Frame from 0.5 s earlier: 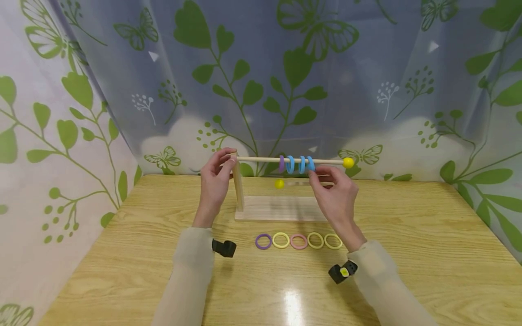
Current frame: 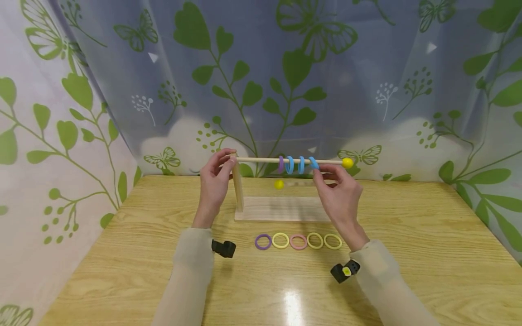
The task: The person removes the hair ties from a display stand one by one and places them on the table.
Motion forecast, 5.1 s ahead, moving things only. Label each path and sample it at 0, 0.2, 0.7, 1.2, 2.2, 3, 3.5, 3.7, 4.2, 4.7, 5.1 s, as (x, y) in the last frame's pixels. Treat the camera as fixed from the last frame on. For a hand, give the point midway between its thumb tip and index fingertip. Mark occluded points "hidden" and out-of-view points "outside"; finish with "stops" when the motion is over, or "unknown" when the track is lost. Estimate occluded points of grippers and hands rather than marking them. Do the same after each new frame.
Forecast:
blue hair tie: (314, 164) (317, 163) (325, 162) (335, 161) (347, 162) (354, 162) (357, 168) (357, 172) (355, 180) (344, 191) (334, 200)
right hand: (313, 168) (316, 167) (324, 167) (332, 166) (345, 166) (352, 166) (355, 170) (356, 172) (355, 179) (344, 189) (335, 196)

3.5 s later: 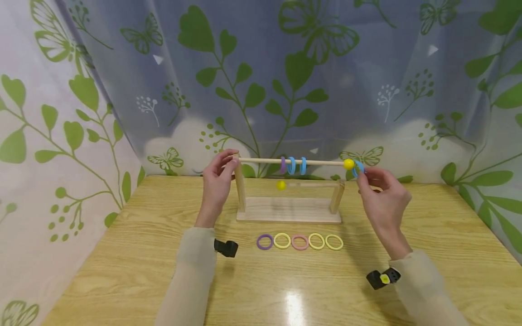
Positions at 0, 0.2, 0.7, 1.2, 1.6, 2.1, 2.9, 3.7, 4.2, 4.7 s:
blue hair tie: (358, 169) (358, 173) (356, 181) (345, 191) (335, 201) (323, 212) (307, 227) (292, 237) (282, 248) (277, 255)
right hand: (356, 171) (357, 173) (357, 180) (346, 190) (337, 197) (326, 209) (311, 222) (296, 231) (288, 240) (282, 247)

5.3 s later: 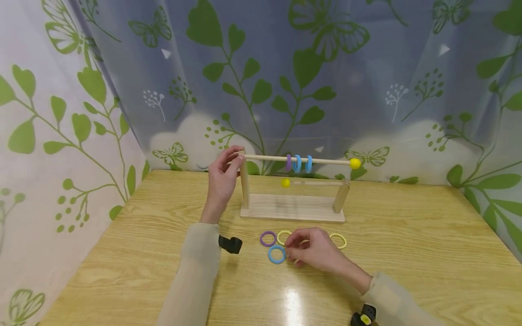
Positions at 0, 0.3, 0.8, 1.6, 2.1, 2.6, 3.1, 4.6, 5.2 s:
blue hair tie: (309, 164) (309, 164) (309, 164) (309, 164) (309, 164) (309, 164) (309, 162) (332, 160) (343, 159)
right hand: (285, 245) (288, 237) (294, 219) (304, 190) (308, 179) (306, 172) (307, 169) (329, 165) (339, 164)

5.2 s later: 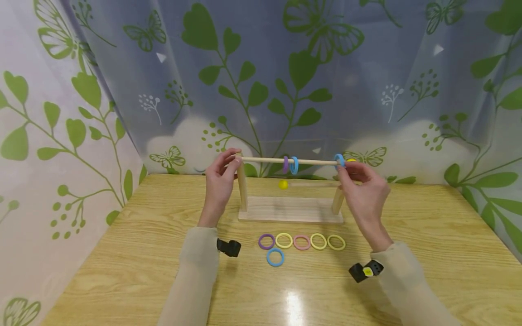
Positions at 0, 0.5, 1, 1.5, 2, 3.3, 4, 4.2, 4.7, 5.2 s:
blue hair tie: (340, 160) (347, 161) (350, 161) (355, 163) (359, 166) (361, 191) (345, 208) (340, 212) (330, 223) (324, 231)
right hand: (336, 165) (342, 165) (346, 166) (350, 168) (356, 170) (361, 191) (346, 205) (342, 209) (333, 217) (326, 224)

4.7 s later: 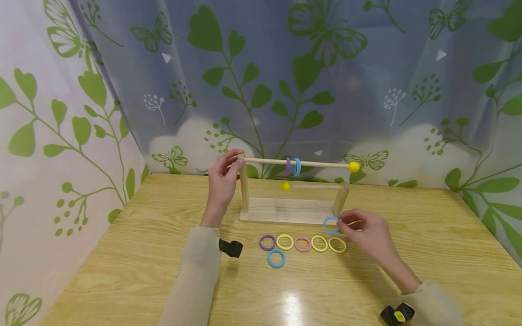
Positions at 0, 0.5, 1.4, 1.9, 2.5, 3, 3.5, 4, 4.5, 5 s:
blue hair tie: (332, 225) (325, 232) (313, 244) (306, 252) (297, 258) stops
right hand: (334, 219) (328, 225) (315, 237) (307, 242) (299, 248) (298, 247) (304, 226) (307, 200) (306, 188) (301, 181)

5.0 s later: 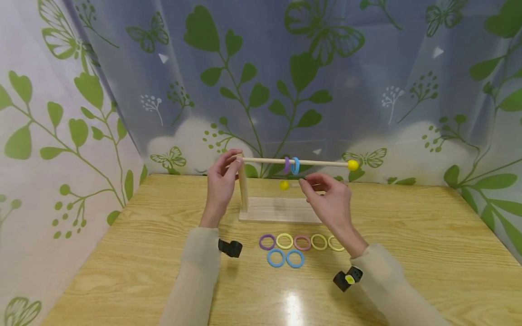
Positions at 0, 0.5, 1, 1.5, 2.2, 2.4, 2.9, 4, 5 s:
blue hair tie: (296, 166) (296, 166) (296, 165) (299, 164) (309, 162) (314, 162) (322, 162) (335, 162) (348, 162)
right hand: (300, 180) (296, 175) (294, 172) (297, 170) (307, 168) (311, 169) (320, 167) (333, 166) (345, 167)

